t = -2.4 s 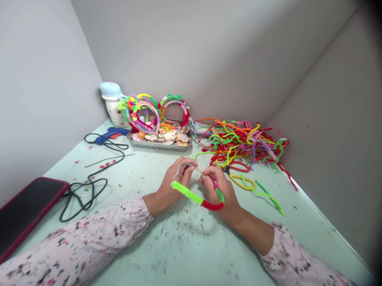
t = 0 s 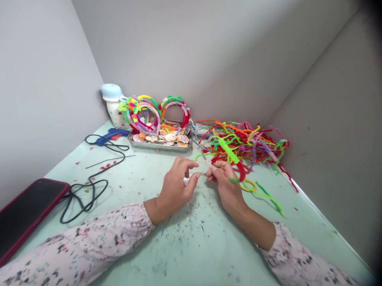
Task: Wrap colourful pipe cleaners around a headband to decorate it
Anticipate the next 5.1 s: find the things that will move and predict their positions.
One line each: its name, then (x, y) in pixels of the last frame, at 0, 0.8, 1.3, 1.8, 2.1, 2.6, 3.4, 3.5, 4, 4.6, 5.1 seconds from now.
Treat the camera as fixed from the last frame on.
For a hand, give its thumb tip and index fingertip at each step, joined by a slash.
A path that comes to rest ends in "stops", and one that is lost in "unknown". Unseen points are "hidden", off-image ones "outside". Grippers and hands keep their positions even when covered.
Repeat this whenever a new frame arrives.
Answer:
headband wrapped in green, red and pink: (241, 170) (245, 170) (234, 174) (219, 184) (235, 172) (241, 168) (240, 172) (240, 172) (235, 177) (221, 187) (210, 199)
pale pink pipe cleaner: (201, 173) (184, 173) (178, 172) (177, 173) (182, 167) (186, 168) (189, 171) (189, 171) (196, 167) (196, 170) (198, 158)
left hand: (197, 174)/(199, 167) (199, 173)/(197, 182) (192, 172)/(190, 181) (191, 173)/(191, 182) (195, 174)/(199, 181) (195, 172)/(198, 176) (197, 172)/(198, 173) (197, 172)/(199, 172) (197, 171)/(199, 175) (195, 172)/(195, 176) (194, 175)/(193, 177)
right hand: (215, 166)/(214, 168) (207, 173)/(202, 171) (200, 177)/(196, 176) (199, 181)/(196, 181) (202, 175)/(199, 172) (205, 174)/(200, 173) (205, 176)/(201, 175) (205, 176)/(201, 175) (204, 177)/(201, 176) (202, 183)/(200, 179) (201, 183)/(199, 178)

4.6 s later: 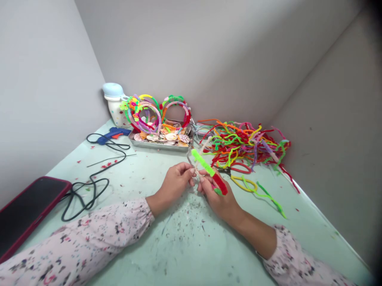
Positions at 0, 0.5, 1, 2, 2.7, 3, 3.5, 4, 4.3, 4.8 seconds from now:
headband wrapped in green, red and pink: (221, 185) (210, 197) (224, 183) (217, 190) (228, 181) (229, 178) (219, 187) (210, 199) (232, 175) (222, 181)
pale pink pipe cleaner: (196, 168) (198, 157) (198, 148) (196, 156) (196, 154) (196, 154) (195, 155) (195, 158) (196, 160) (194, 156)
left hand: (195, 170)/(195, 175) (194, 174)/(193, 176) (195, 172)/(195, 176) (192, 178)/(192, 181) (197, 174)/(196, 180) (197, 171)/(194, 181) (194, 176)/(193, 180) (193, 175)/(191, 181) (198, 174)/(198, 176) (196, 177)/(196, 181)
right hand: (202, 182)/(200, 178) (201, 181)/(199, 177) (204, 178)/(201, 180) (201, 183)/(201, 187) (204, 177)/(205, 185) (203, 175)/(204, 185) (202, 181)/(202, 186) (201, 182)/(201, 186) (204, 174)/(204, 183) (202, 178)/(203, 185)

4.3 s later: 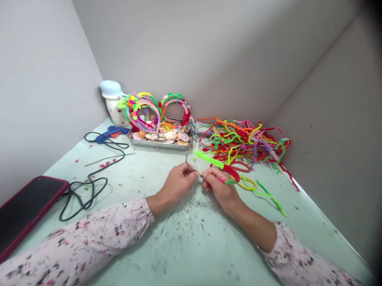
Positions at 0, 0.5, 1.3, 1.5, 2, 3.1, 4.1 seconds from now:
headband wrapped in green, red and pink: (232, 173) (223, 180) (233, 173) (231, 175) (224, 185) (217, 202) (257, 160)
pale pink pipe cleaner: (196, 159) (194, 154) (194, 155) (193, 152) (196, 167) (196, 170) (187, 169)
left hand: (198, 173)/(198, 175) (196, 176)/(197, 180) (198, 173)/(199, 169) (197, 172)/(199, 170) (194, 171)/(198, 171) (196, 170)/(198, 171) (205, 177)/(204, 176)
right hand: (204, 173)/(204, 182) (203, 177)/(204, 184) (204, 172)/(204, 182) (204, 172)/(205, 182) (203, 174)/(203, 179) (205, 174)/(204, 179) (210, 167)/(208, 172)

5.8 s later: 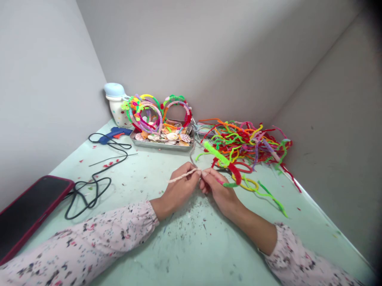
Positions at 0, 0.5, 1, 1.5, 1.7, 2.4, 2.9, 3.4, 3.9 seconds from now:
headband wrapped in green, red and pink: (236, 173) (249, 161) (251, 163) (251, 162) (250, 162) (245, 165) (241, 169) (233, 173) (229, 176)
pale pink pipe cleaner: (183, 176) (184, 178) (188, 181) (196, 184) (198, 183) (212, 174) (209, 171) (202, 174) (201, 173)
left hand: (199, 172)/(199, 178) (201, 170)/(202, 174) (202, 170)/(205, 174) (203, 171)/(207, 173) (203, 170)/(206, 175) (203, 171)/(204, 178) (201, 171)/(202, 178) (199, 171)/(198, 178) (196, 171)/(194, 180)

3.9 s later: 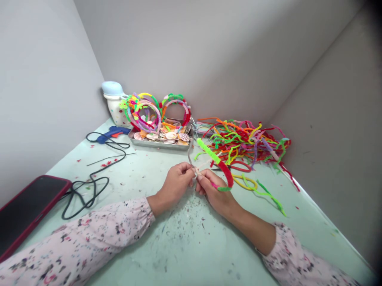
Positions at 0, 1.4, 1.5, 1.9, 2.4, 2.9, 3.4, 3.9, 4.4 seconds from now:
headband wrapped in green, red and pink: (227, 174) (226, 174) (225, 177) (208, 179) (225, 192) (222, 189) (225, 200) (209, 195) (205, 209)
pale pink pipe cleaner: (199, 172) (204, 170) (201, 170) (198, 176) (211, 165) (212, 164) (212, 163) (206, 163) (200, 167)
left hand: (195, 170)/(193, 178) (196, 168)/(196, 174) (197, 169)/(195, 174) (194, 169)/(191, 176) (201, 175)/(198, 182) (200, 174)/(196, 185) (203, 176)/(199, 185) (198, 170)/(194, 178) (199, 171)/(196, 178)
right hand: (199, 175)/(198, 185) (202, 172)/(200, 183) (201, 173)/(200, 184) (197, 183)/(197, 179) (207, 169)/(206, 174) (207, 168)/(207, 175) (205, 167)/(208, 176) (200, 175)/(202, 175) (200, 175)/(201, 177)

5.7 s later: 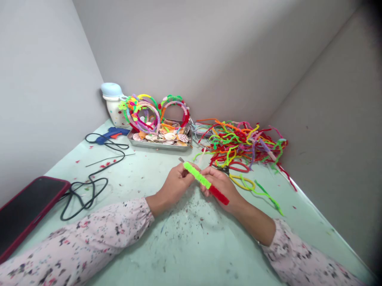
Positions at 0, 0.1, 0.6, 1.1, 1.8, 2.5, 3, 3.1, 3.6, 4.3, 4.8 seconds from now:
headband wrapped in green, red and pink: (219, 195) (218, 197) (211, 204) (207, 206) (204, 211) (202, 213) (208, 202) (219, 188) (246, 184) (230, 193) (226, 194)
pale pink pipe cleaner: (201, 160) (200, 164) (194, 166) (198, 172) (198, 173) (198, 173) (197, 173) (198, 173) (199, 170) (187, 171) (185, 170)
left hand: (197, 174)/(200, 172) (197, 174)/(199, 172) (195, 169)/(199, 172) (195, 169)/(200, 173) (195, 169)/(198, 174) (194, 169)/(197, 172) (193, 169)/(195, 170) (193, 169)/(193, 163) (199, 172)/(200, 175) (197, 175)/(194, 181) (194, 176)/(195, 181)
right hand: (202, 177)/(201, 178) (202, 177)/(202, 178) (201, 176)/(202, 177) (201, 176)/(202, 176) (201, 176)/(202, 176) (201, 175)/(202, 176) (201, 175)/(200, 174) (204, 173)/(201, 173) (206, 171)/(206, 169) (200, 177)/(199, 177) (198, 178)/(198, 177)

